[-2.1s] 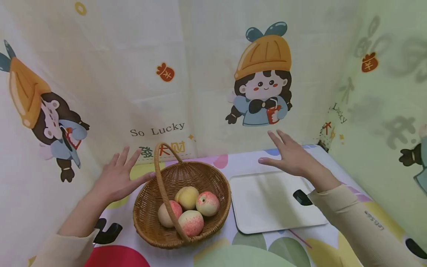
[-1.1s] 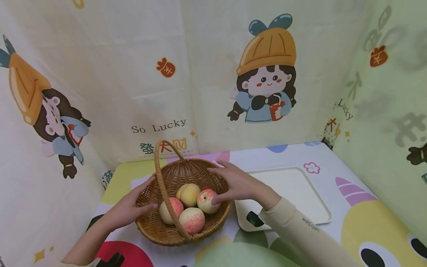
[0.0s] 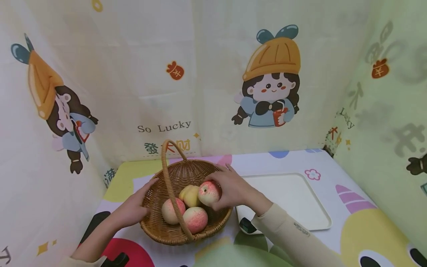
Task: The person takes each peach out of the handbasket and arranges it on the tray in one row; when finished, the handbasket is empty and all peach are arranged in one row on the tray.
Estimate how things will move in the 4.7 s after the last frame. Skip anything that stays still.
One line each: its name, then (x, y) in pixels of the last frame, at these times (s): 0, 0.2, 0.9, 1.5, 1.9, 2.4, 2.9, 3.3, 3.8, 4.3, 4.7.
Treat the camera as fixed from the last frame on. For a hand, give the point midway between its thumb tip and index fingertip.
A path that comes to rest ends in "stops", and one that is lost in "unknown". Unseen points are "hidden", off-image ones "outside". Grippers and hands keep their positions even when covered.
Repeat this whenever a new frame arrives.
red and cream peach: (209, 193) (213, 184) (251, 179) (249, 190) stops
pink and cream peach: (195, 220) (195, 220) (195, 220) (195, 220) (195, 220) (195, 220) (195, 220) (195, 220) (195, 220) (193, 217) (211, 183)
right hand: (208, 196) (211, 188) (249, 182) (247, 193) (247, 192) (228, 177) (195, 191) (193, 209) (197, 224) (192, 220) (211, 185)

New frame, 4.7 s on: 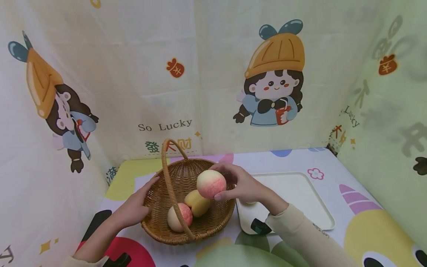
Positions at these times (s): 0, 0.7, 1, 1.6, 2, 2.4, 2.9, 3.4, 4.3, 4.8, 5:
pink and cream peach: (211, 184) (264, 174) (273, 181) (273, 190) (270, 190) stops
yellow peach: (197, 203) (197, 203) (197, 203) (197, 203) (197, 203) (197, 203) (197, 203) (197, 203) (198, 206) (197, 196) (201, 187)
right hand: (211, 186) (266, 173) (274, 179) (275, 186) (273, 190) (264, 175) (219, 163) (193, 186) (198, 208) (196, 196) (200, 187)

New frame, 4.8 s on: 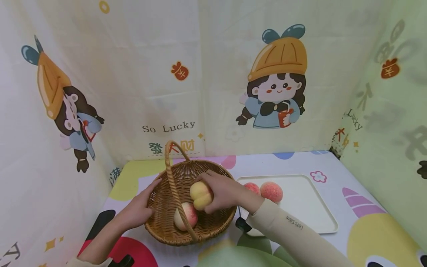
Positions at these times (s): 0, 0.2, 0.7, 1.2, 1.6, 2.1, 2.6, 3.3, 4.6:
yellow peach: (202, 195) (205, 185) (234, 172) (273, 170) (291, 177) (292, 188) (291, 193) stops
right hand: (199, 197) (203, 187) (233, 172) (272, 169) (291, 175) (289, 188) (291, 194) (257, 164) (184, 205)

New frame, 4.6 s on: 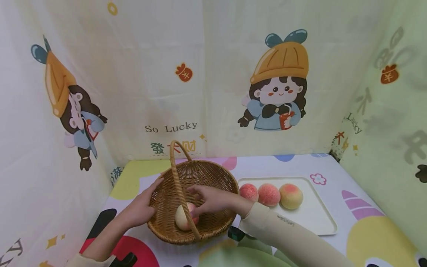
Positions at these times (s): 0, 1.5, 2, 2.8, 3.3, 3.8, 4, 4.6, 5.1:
pink and cream peach: (187, 217) (203, 196) (246, 178) (311, 184) (314, 192) stops
right hand: (186, 205) (202, 196) (249, 174) (318, 181) (322, 190) (325, 201) (321, 195) (317, 201) (313, 196)

